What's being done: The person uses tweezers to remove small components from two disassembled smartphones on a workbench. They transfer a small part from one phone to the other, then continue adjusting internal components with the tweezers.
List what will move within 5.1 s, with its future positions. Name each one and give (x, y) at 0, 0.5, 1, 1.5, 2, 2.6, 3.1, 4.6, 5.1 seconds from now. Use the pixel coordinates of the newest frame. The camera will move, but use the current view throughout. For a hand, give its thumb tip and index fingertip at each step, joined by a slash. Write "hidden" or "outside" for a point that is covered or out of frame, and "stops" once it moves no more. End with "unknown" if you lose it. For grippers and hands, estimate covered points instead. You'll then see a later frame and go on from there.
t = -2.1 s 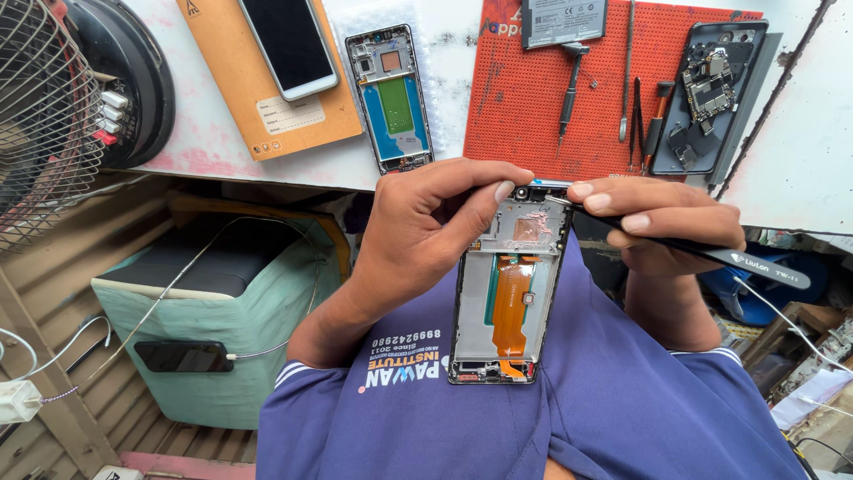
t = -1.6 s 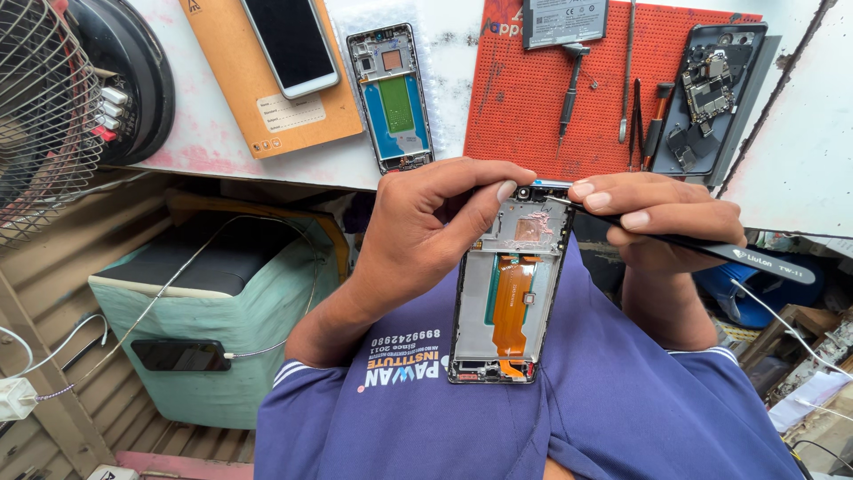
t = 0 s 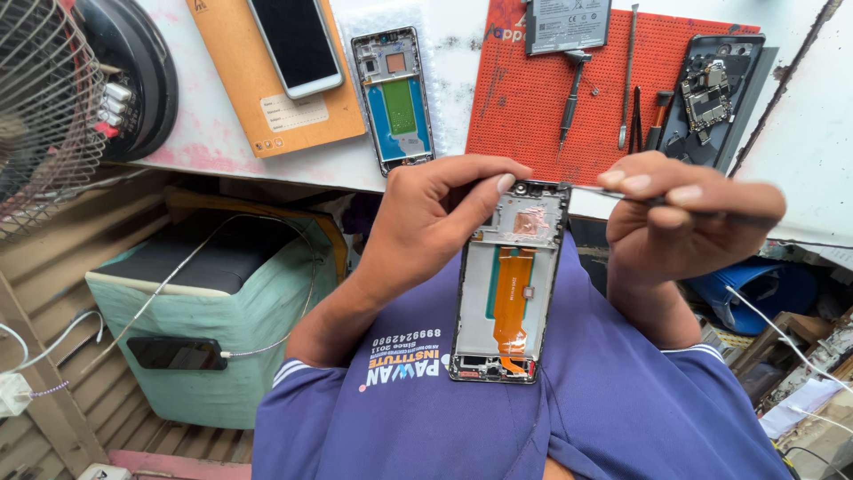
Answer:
phone frame with orange flex cable: (509, 283) (500, 141) (499, 126) (502, 118) (491, 110) stops
phone frame with blue and green film: (395, 103) (395, 103) (395, 103) (395, 103) (395, 103) (395, 103) (395, 103) (416, 169) (441, 214)
black tweezers with white lettering: (673, 205) (698, 127) (706, 130) (666, 167) (640, 189) (645, 167) (510, 116) (484, 104) (478, 142)
tiny dark phone component: (566, 184) (579, 130) (597, 127) (563, 132) (536, 145) (500, 145) (455, 136) hidden hidden
left hand: (500, 181)/(521, 169) (474, 71)/(481, 62) (478, 58)/(486, 47) (496, 76)/(486, 42) (510, 115)/(518, 118) (490, 149)/(494, 144) (437, 145)/(439, 138) (411, 138)/(393, 75) (405, 167)/(425, 120)
right hand: (665, 215)/(689, 184) (675, 123)/(668, 121) (685, 125)/(677, 125) (632, 162)/(654, 146) (595, 179)/(622, 165) (593, 168)/(614, 149) (466, 141)/(471, 135) (446, 126)/(452, 122) (435, 149)/(450, 143)

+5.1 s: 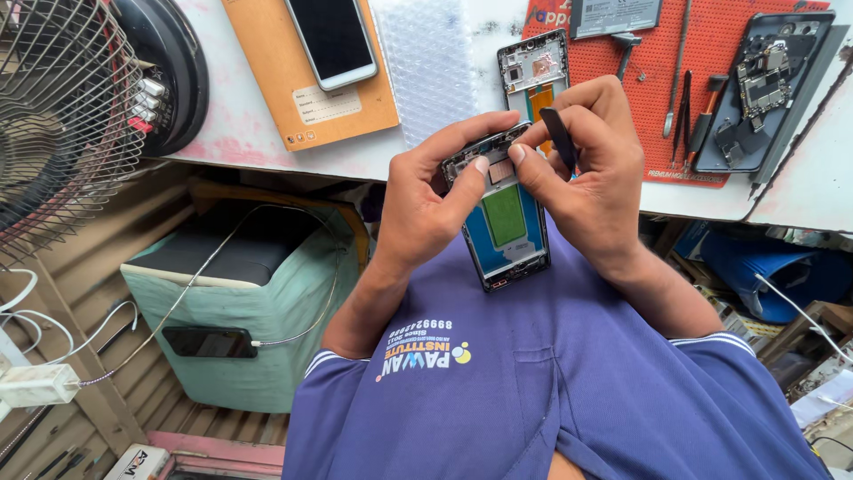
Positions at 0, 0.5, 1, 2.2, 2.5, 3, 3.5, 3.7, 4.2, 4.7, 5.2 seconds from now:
phone frame with blue and green film: (500, 209) (503, 211) (504, 212) (507, 210) (506, 210) (503, 210) (502, 211) (503, 216) (521, 246) (530, 255) (531, 257)
black tweezers with white lettering: (560, 140) (561, 144) (562, 149) (561, 145) (558, 147) (557, 167) (620, 149) (623, 184) (628, 269) (630, 286) (623, 290)
left hand: (484, 166)/(508, 118) (490, 164)/(513, 119) (490, 165)/(516, 120) (496, 157)/(521, 120) (507, 156)/(521, 122) (505, 153)/(515, 123) (494, 157)/(511, 126) (488, 164)/(515, 132) (529, 212)/(549, 185) (549, 223)/(563, 197) (548, 229)/(562, 205)
right hand: (513, 147)/(529, 141) (518, 149)/(535, 154) (519, 151)/(535, 155) (520, 150)/(539, 151) (517, 152)/(540, 148) (516, 161)/(527, 151) (598, 140)/(573, 159) (584, 195)/(577, 188) (566, 235)/(587, 223) (566, 246)/(584, 237) (565, 252)/(581, 245)

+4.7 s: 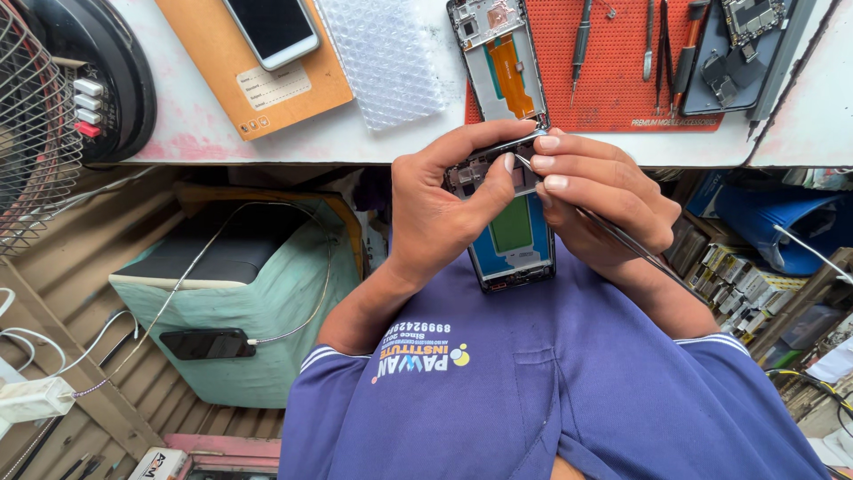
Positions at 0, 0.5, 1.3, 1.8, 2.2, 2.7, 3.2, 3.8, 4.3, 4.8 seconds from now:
phone frame with blue and green film: (507, 213) (507, 219) (508, 230) (506, 237) (507, 237) (504, 237) (503, 242) (495, 229) (431, 212) (431, 181)
black tweezers with white lettering: (616, 232) (609, 233) (606, 236) (601, 237) (603, 239) (612, 240) (617, 242) (620, 126) (623, 51) (625, 20)
left hand: (509, 163)/(523, 126) (509, 171)/(522, 137) (502, 181)/(521, 145) (505, 188)/(522, 149) (497, 189)/(522, 151) (498, 191)/(519, 154) (502, 196)/(521, 159) (485, 179)/(505, 143) (412, 156)/(405, 124) (406, 108)/(400, 81)
right hand: (534, 190)/(551, 174) (533, 199)/(549, 185) (532, 205)/(547, 192) (529, 207)/(538, 198) (527, 212)/(538, 203) (530, 217)/(542, 204) (532, 223)/(551, 209) (584, 182)/(604, 169) (607, 96)/(634, 62) (598, 45)/(601, 26)

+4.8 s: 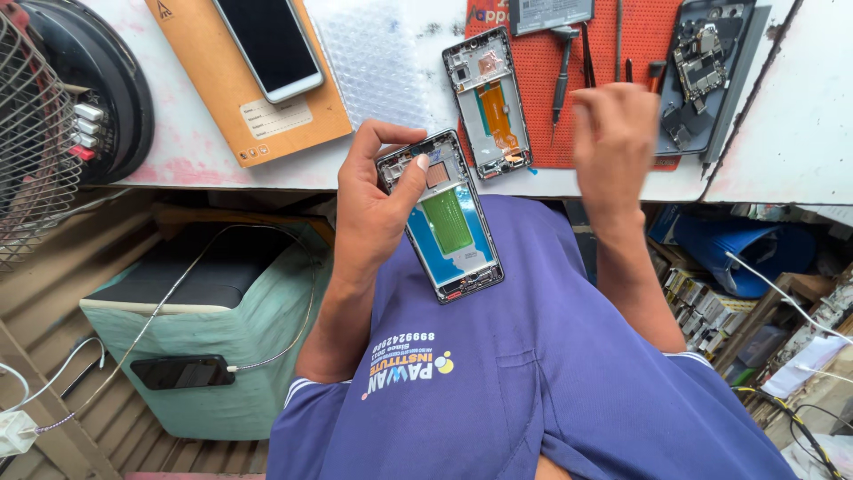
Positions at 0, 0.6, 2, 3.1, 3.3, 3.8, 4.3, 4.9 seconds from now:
phone frame with blue and green film: (443, 217) (433, 189) (462, 213) (664, 283) (662, 282) (647, 279) (613, 297) (599, 307)
left hand: (424, 160)/(420, 139) (418, 130)/(414, 109) (451, 162)/(448, 137) (672, 232)/(686, 207) (669, 232)/(685, 205) (657, 218)/(670, 193) (621, 241)/(636, 218) (608, 254)/(627, 231)
right hand: (570, 111)/(571, 98) (504, 101)/(507, 92) (504, 189)/(516, 172) (681, 226)/(707, 227) (677, 222)/(701, 222) (663, 222)/(693, 218) (645, 241)/(665, 236) (626, 249)/(635, 244)

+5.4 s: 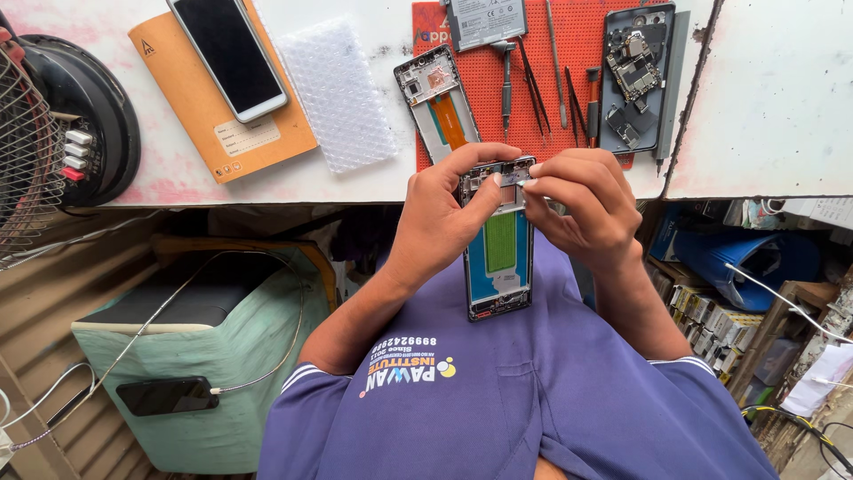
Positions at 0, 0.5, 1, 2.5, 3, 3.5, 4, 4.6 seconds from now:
phone frame with blue and green film: (498, 240) (498, 238) (496, 237) (504, 246) (480, 244) (465, 242) (452, 229) (421, 188)
left hand: (499, 180)/(514, 155) (501, 178)/(516, 152) (502, 176)/(516, 152) (513, 192)/(527, 164) (491, 188)/(501, 171) (471, 187)/(477, 172) (436, 179)/(458, 151) (397, 128)/(419, 98)
right hand: (519, 185)/(534, 179) (515, 170)/(524, 163) (514, 166)/(526, 164) (528, 186)/(549, 148) (545, 192)/(559, 163) (524, 190)/(537, 164) (509, 188)/(509, 159) (460, 188)/(456, 142)

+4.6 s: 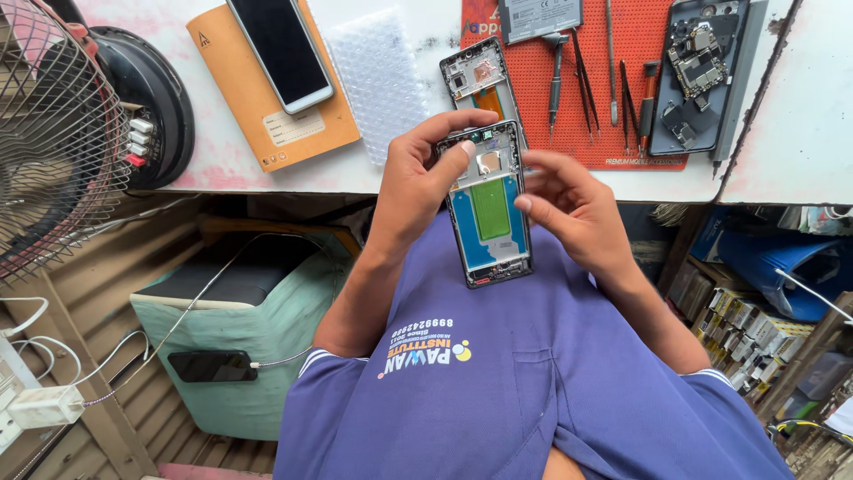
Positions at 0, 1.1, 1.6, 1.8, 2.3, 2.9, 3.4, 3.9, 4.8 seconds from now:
phone frame with blue and green film: (486, 205) (475, 183) (480, 183) (479, 180) (478, 180) (481, 178) (482, 173) (510, 236) (509, 228)
left hand: (467, 147)/(491, 118) (436, 112)/(481, 93) (435, 96)/(489, 96) (434, 96)/(488, 96) (433, 96)/(490, 94) (429, 100)/(490, 92) (438, 125)/(476, 93) (456, 242)/(487, 153) (451, 228)/(483, 105)
right hand: (521, 203)/(520, 157) (542, 142)/(543, 126) (534, 152)/(502, 131) (531, 148)/(503, 127) (526, 156)/(524, 141) (518, 155)/(509, 134) (529, 163)/(532, 147) (564, 252)/(586, 202) (568, 237)/(588, 180)

